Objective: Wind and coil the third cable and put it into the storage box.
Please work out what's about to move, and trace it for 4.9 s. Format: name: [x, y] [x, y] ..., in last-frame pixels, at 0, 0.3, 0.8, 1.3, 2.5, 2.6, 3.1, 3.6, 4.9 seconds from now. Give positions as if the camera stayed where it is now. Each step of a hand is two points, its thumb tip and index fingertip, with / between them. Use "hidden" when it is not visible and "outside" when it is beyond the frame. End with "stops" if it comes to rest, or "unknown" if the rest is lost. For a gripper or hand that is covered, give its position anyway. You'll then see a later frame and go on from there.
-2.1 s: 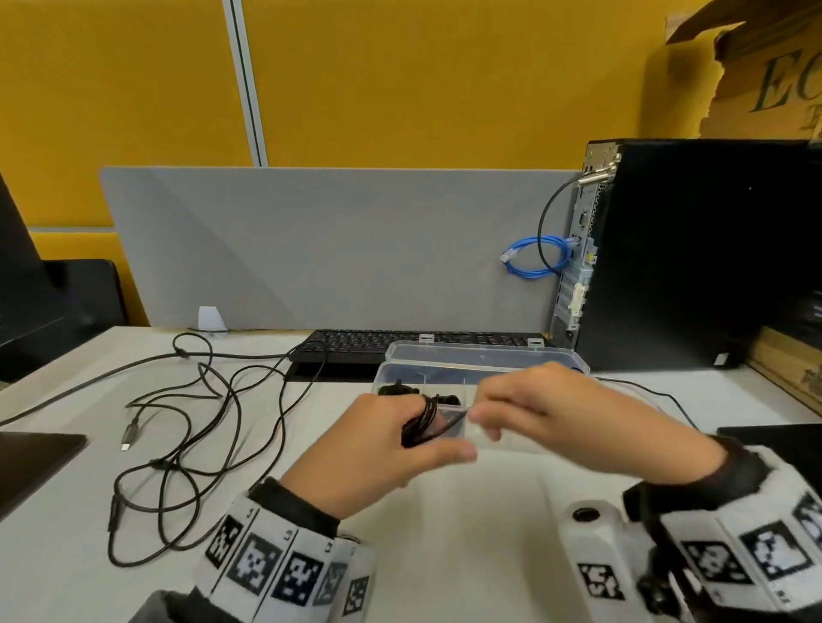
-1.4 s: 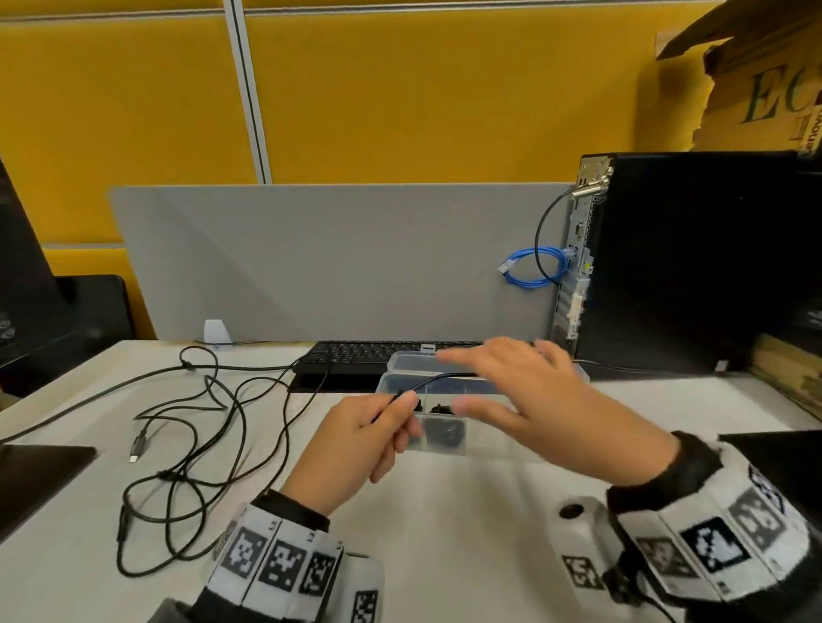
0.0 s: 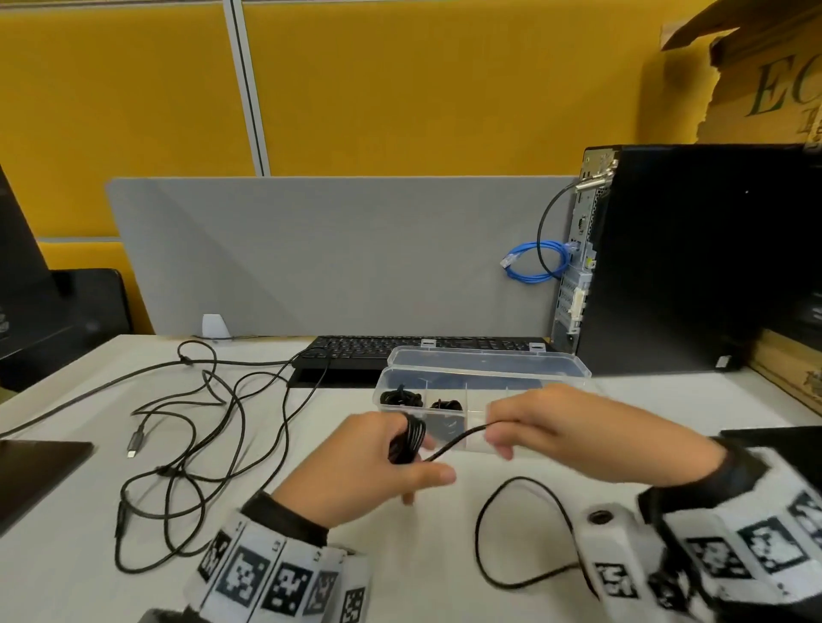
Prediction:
black USB cable: [411, 439] [394, 367] [379, 390] [379, 393] [373, 373] [374, 377] [339, 379] [418, 402] [441, 451]
left hand: [458, 464]/[438, 455] [340, 372]/[320, 406] [379, 382]/[388, 411] [364, 352]/[424, 366] [359, 342]/[424, 350] [392, 360]/[415, 365] [356, 362]/[350, 400] [444, 409]/[438, 446] [466, 447]/[448, 491]
right hand: [482, 430]/[512, 455] [684, 320]/[683, 334] [431, 449]/[410, 414] [421, 483]/[436, 515] [443, 439]/[443, 466] [436, 446]/[448, 474] [589, 327]/[617, 359] [444, 400]/[431, 399] [427, 374]/[414, 408]

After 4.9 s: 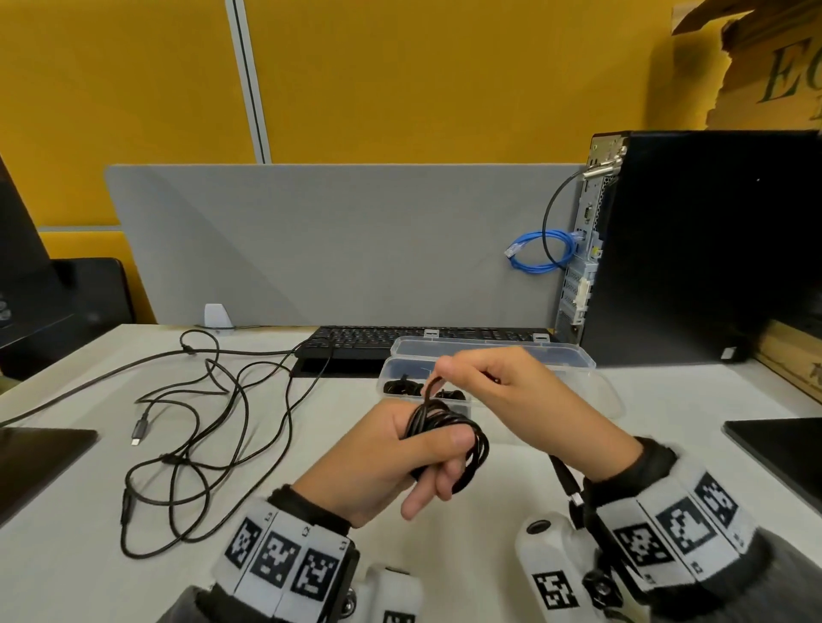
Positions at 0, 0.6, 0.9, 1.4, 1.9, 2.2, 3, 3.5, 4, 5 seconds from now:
black USB cable: [447, 439] [406, 385] [432, 403] [427, 385] [428, 395] [420, 398] [405, 381] [425, 377] [416, 393] [413, 395]
left hand: [473, 435]/[454, 479] [423, 360]/[435, 396] [446, 402]/[452, 403] [395, 352]/[410, 387] [409, 365]/[444, 377] [397, 362]/[438, 399] [384, 353]/[394, 388] [398, 352]/[411, 390] [406, 365]/[427, 379] [405, 367]/[416, 389]
right hand: [433, 362]/[419, 397] [421, 358]/[423, 422] [423, 386]/[433, 404] [492, 354]/[483, 380] [440, 378]/[427, 373] [431, 390]/[416, 387] [478, 333]/[475, 330] [458, 335]/[451, 345] [423, 369]/[418, 361] [407, 403]/[402, 411]

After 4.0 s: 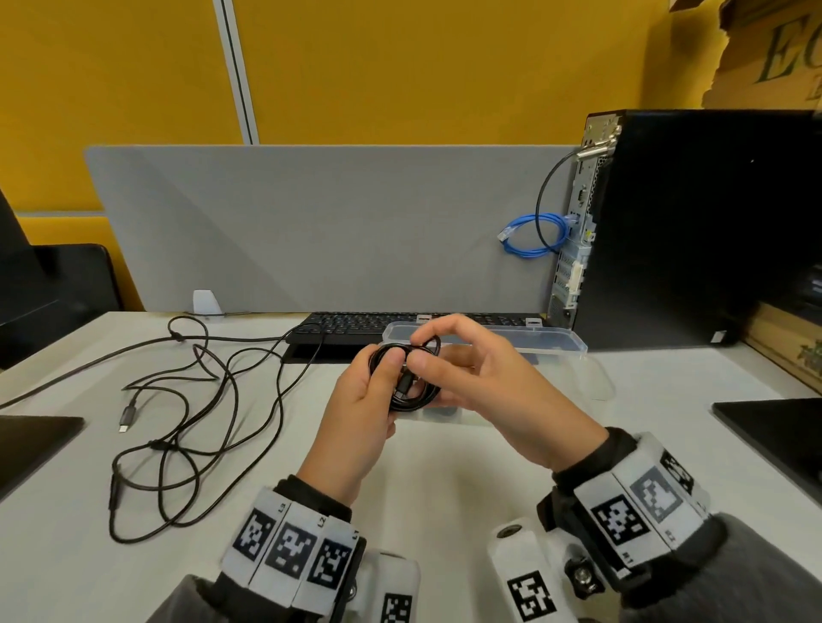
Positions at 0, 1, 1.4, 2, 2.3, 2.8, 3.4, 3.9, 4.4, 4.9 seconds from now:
black USB cable: [406, 375] [404, 377] [398, 390] [378, 368] [357, 370] [379, 382] [400, 379] [401, 388] [412, 424] [497, 340]
left hand: [397, 348]/[418, 361] [395, 350]/[407, 371] [422, 357]/[416, 402] [400, 344]/[415, 339] [379, 336]/[390, 348] [367, 332]/[418, 343] [369, 339]/[417, 301] [399, 350]/[419, 323] [441, 457]/[448, 443] [473, 352]/[462, 331]
right hand: [413, 350]/[409, 343] [397, 385]/[393, 393] [424, 370]/[433, 378] [410, 373]/[398, 382] [400, 374]/[390, 383] [421, 350]/[410, 347] [410, 356]/[387, 363] [413, 367]/[394, 371] [400, 411]/[387, 407] [489, 319]/[476, 315]

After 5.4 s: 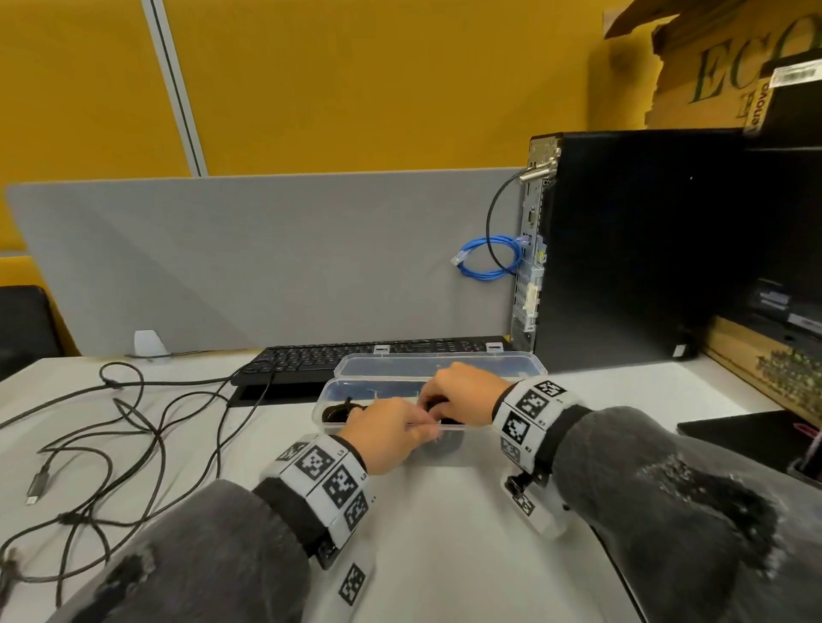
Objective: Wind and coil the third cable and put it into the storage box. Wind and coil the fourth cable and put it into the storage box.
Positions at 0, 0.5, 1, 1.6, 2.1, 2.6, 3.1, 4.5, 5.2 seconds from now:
black USB cable: [439, 411] [443, 423] [438, 444] stops
black USB cable: [109, 469] [109, 469] [109, 469] [117, 463] [123, 425] [337, 418] [394, 313] [364, 391] [390, 421]
left hand: [440, 424]/[443, 434] [438, 420]/[442, 446] [369, 404]/[380, 402] [143, 457]/[137, 429] [154, 432]/[158, 477] [187, 380]/[158, 414] [344, 357]/[343, 394] [349, 396]/[389, 387] [400, 382]/[420, 455]
right hand: [427, 413]/[419, 409] [446, 416]/[442, 405] [384, 359]/[393, 356] [130, 467]/[144, 454] [291, 234]/[295, 275] [625, 306]/[653, 330] [497, 271]/[512, 338] [390, 396]/[389, 400] [444, 322]/[444, 321]

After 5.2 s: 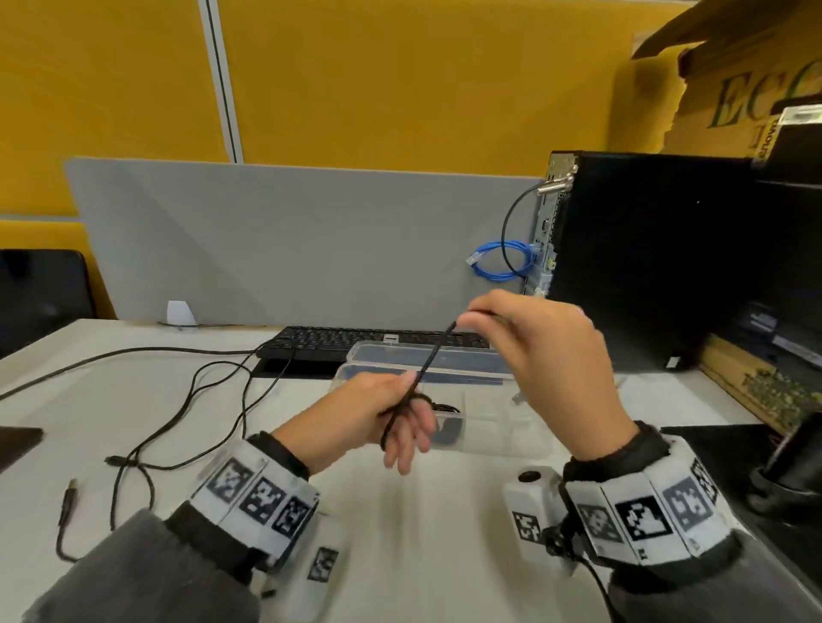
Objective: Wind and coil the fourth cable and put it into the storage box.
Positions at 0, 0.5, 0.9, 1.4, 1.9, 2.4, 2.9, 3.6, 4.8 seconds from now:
black USB cable: [411, 392] [405, 395] [376, 358] [243, 346] [365, 367] [347, 342] [413, 408] [403, 401] [381, 386]
left hand: [418, 363]/[431, 425] [413, 350]/[432, 403] [349, 324]/[381, 347] [218, 325]/[230, 335] [349, 322]/[375, 362] [320, 313]/[368, 295] [417, 375]/[463, 407] [394, 335]/[437, 403] [407, 376]/[409, 405]
right hand: [462, 315]/[460, 314] [417, 362]/[426, 371] [445, 367]/[461, 397] [631, 417]/[644, 400] [393, 370]/[400, 302] [387, 404]/[376, 405] [439, 356]/[428, 370] [430, 345]/[423, 351] [415, 400]/[408, 360]

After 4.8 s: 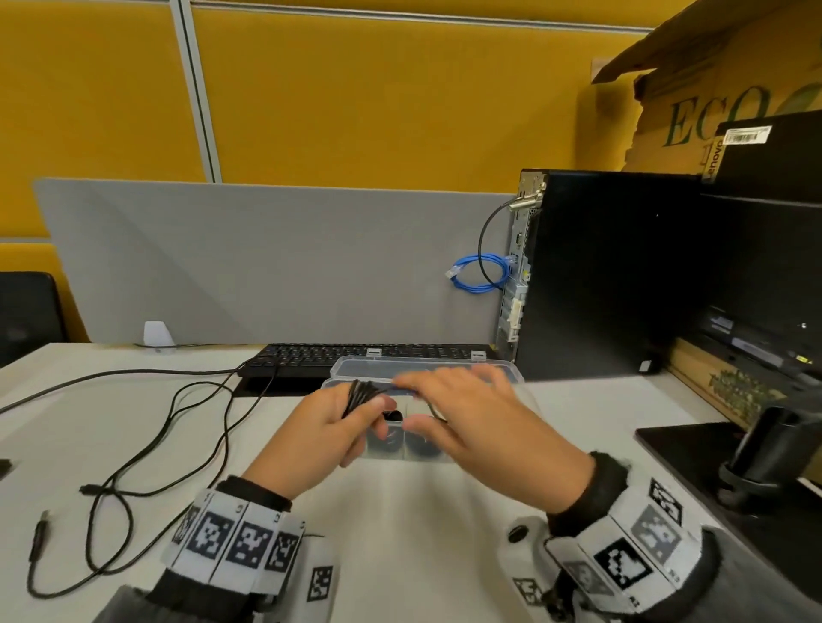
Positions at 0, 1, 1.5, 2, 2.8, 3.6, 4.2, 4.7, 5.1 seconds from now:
black USB cable: [365, 399] [360, 396] [343, 388] [384, 397] [392, 403] [391, 406] [363, 384] [375, 398] [402, 424]
left hand: [390, 389]/[393, 417] [359, 363]/[380, 393] [321, 345]/[332, 384] [370, 364]/[379, 408] [369, 357]/[391, 392] [391, 382]/[407, 383] [362, 362]/[361, 365] [386, 376]/[391, 371] [394, 378]/[404, 401]
right hand: [398, 412]/[390, 372] [386, 389]/[372, 414] [368, 441]/[369, 452] [392, 387]/[386, 414] [417, 367]/[403, 376] [393, 385]/[386, 384] [394, 400]/[373, 392] [387, 394]/[382, 410] [427, 375]/[421, 379]

